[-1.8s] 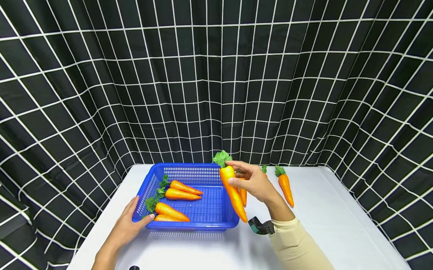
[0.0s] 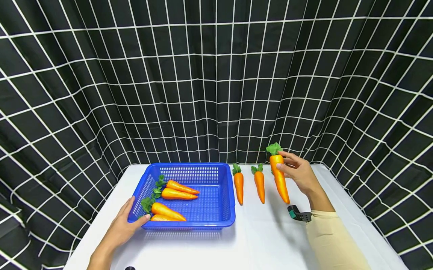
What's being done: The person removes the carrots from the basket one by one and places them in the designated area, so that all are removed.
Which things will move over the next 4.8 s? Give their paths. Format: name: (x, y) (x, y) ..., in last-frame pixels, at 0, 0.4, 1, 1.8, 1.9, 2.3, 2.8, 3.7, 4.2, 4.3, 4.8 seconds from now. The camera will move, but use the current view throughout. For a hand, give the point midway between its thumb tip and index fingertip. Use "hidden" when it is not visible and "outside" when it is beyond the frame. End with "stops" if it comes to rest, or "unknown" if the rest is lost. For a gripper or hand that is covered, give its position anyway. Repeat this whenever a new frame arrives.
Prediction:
orange carrot with green top: (279, 177) (286, 177) (295, 176) (303, 182) (302, 182) (302, 184) (301, 187) (301, 189) (299, 187) (299, 187) (293, 187)
right hand: (281, 159) (289, 159) (299, 158) (306, 166) (306, 167) (305, 168) (304, 173) (306, 178) (306, 177) (305, 178) (301, 180)

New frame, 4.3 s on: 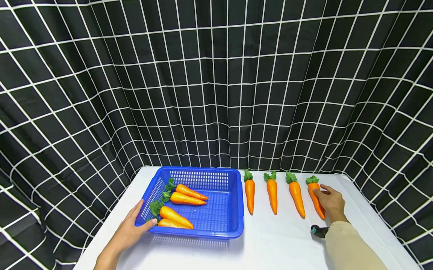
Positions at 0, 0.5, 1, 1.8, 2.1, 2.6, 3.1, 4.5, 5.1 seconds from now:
right hand: (324, 188) (318, 191) (316, 193) (327, 193) (327, 192) (331, 190) (329, 179) (305, 181) (269, 167)

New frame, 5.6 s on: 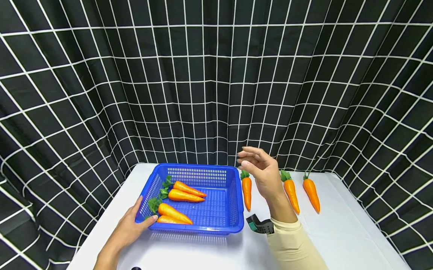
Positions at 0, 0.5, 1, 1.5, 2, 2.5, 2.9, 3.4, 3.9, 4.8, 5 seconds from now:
right hand: (247, 156) (223, 154) (206, 159) (194, 166) (186, 175) (181, 183) (183, 189) (183, 194) (182, 200) (182, 193) (183, 191)

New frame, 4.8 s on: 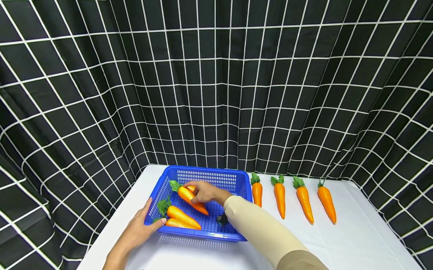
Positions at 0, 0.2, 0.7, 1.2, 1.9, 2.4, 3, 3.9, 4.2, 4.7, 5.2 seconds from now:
orange carrot with green top: (191, 200) (192, 198) (194, 192) (197, 185) (208, 191) (223, 202) (241, 211) (268, 225) (269, 234) (267, 244) (266, 249)
right hand: (191, 197) (192, 194) (194, 186) (199, 177) (212, 181) (229, 191) (248, 200) (274, 215) (275, 222) (273, 233) (272, 238)

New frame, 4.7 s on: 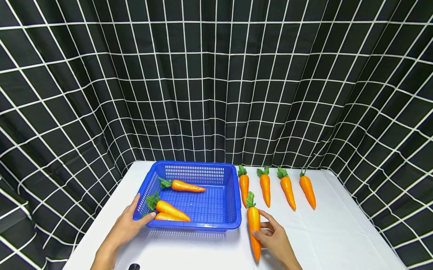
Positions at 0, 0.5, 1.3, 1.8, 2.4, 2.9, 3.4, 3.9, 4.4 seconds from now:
orange carrot with green top: (254, 231) (252, 235) (252, 241) (252, 242) (243, 243) stops
right hand: (259, 221) (259, 226) (258, 231) (258, 232) (263, 227) (268, 214) (268, 202) (258, 181) (238, 160)

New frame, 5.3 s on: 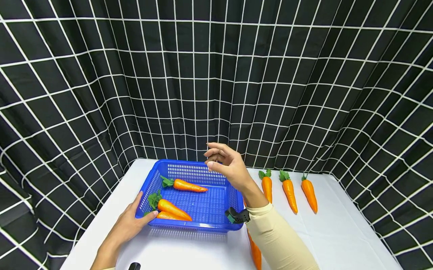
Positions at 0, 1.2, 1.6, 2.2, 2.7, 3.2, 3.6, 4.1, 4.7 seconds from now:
right hand: (213, 155) (185, 164) (185, 169) (182, 177) (184, 180) (185, 184) (185, 189) (184, 187) (186, 183)

